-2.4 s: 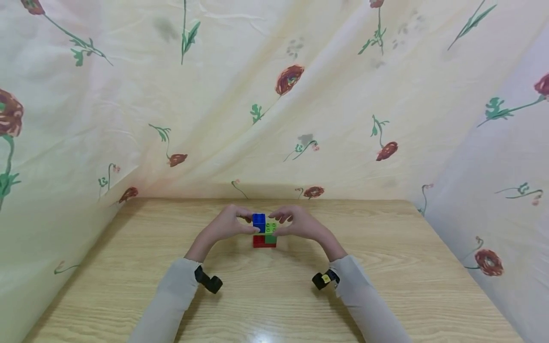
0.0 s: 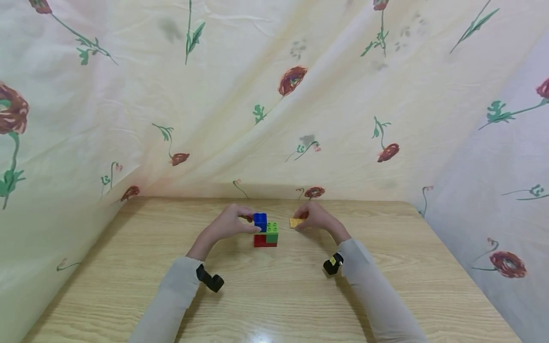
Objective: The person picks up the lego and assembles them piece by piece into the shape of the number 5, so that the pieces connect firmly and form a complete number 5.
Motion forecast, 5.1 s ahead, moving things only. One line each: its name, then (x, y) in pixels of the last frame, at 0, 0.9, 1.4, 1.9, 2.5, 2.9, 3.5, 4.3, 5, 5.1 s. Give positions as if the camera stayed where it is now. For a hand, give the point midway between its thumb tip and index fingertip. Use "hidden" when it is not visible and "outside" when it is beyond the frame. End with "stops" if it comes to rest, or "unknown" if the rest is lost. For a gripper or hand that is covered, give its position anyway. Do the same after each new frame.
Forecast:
yellow flat lego plate: (298, 222) (289, 212) (281, 206) (273, 209) (268, 214) stops
right hand: (304, 224) (291, 215) (283, 208) (275, 211) (269, 215) unknown

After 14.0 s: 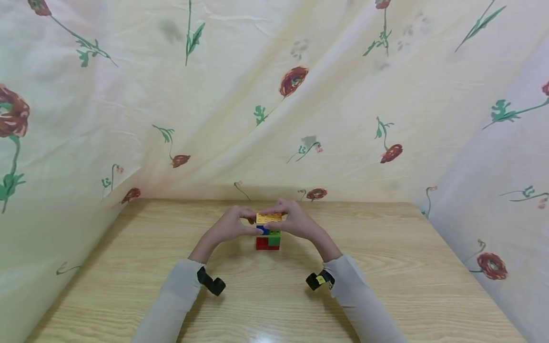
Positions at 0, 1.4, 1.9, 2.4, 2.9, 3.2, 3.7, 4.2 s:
right hand: (271, 220) (271, 221) (270, 220) (272, 220) (276, 220) (282, 223) (286, 232) (286, 234)

